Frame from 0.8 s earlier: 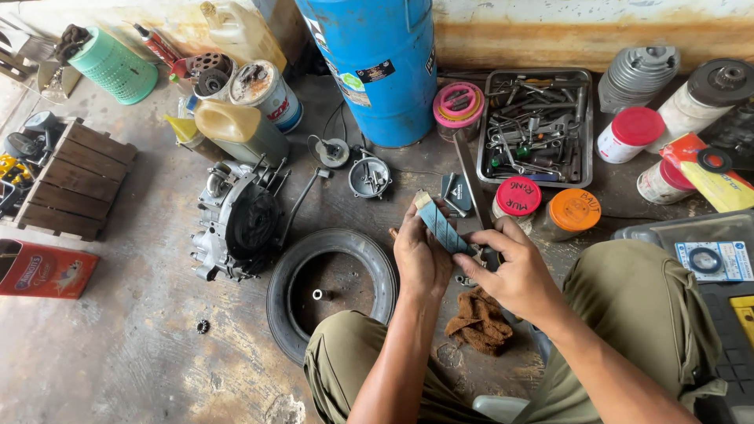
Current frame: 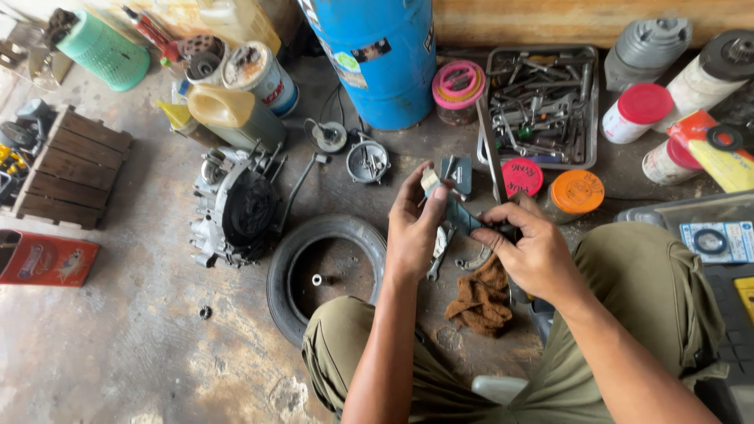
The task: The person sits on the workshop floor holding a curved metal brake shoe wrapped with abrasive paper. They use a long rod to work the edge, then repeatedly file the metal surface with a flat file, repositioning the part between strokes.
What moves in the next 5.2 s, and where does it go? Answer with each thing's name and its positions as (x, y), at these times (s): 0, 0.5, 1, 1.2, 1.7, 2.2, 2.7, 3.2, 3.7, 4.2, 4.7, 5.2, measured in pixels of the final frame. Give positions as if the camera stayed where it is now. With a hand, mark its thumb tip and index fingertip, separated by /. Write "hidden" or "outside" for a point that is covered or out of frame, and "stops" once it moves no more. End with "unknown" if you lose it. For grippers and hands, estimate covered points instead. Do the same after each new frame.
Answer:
curved brake shoe with blue lining: (455, 208) (448, 195) (452, 192) (453, 201) (454, 198) (454, 203) (442, 211) (442, 218) (463, 228) (479, 237) (490, 234) (491, 237)
long flat metal file: (495, 167) (492, 166) (501, 169) (495, 170) (496, 168) (497, 173) (490, 179) (524, 166) (546, 157) (536, 156) (541, 155) (533, 161)
left hand: (440, 191)/(427, 164) (474, 220)/(427, 159) (469, 209)/(435, 161) (443, 194)/(429, 164) (476, 230)/(434, 161) (471, 234)/(435, 162) (471, 232)/(441, 161) (452, 237)/(448, 175) (463, 256)/(482, 209) (479, 261)/(481, 229) (467, 228)/(483, 229) (489, 265)/(489, 226)
right hand: (477, 236)/(485, 229) (473, 232)/(478, 225) (479, 225)/(482, 220) (475, 226)/(478, 223) (480, 232)/(482, 229) (479, 230)/(482, 231) (473, 245)/(479, 242) (494, 232)/(492, 228) (506, 230)/(507, 200) (507, 235)/(506, 217) (509, 233)/(508, 217) (514, 228)/(506, 199)

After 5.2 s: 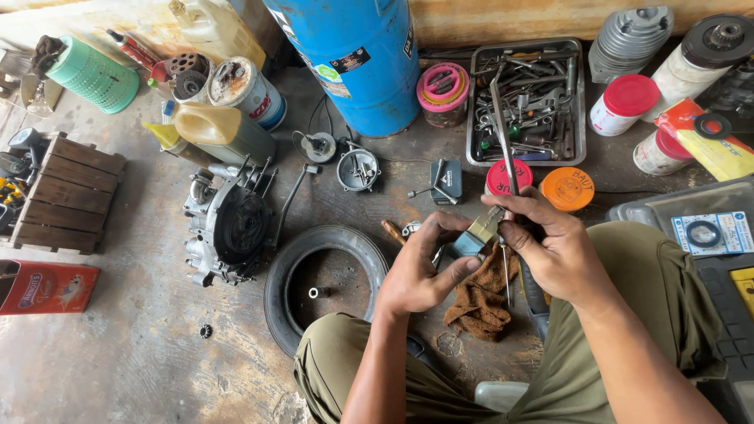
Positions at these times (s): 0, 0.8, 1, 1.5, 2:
curved brake shoe with blue lining: (472, 238) (444, 221) (455, 218) (449, 215) (420, 208)
long flat metal file: (508, 159) (472, 184) (495, 165) (470, 174) (438, 205)
left hand: (472, 266)/(470, 227) (459, 219)/(429, 188) (416, 204)/(430, 203) (419, 207)/(448, 220) (411, 197)/(430, 210)
right hand: (494, 227)/(484, 199) (459, 248)/(458, 223) (481, 234)/(471, 204) (486, 232)/(461, 193) (460, 246)/(442, 199)

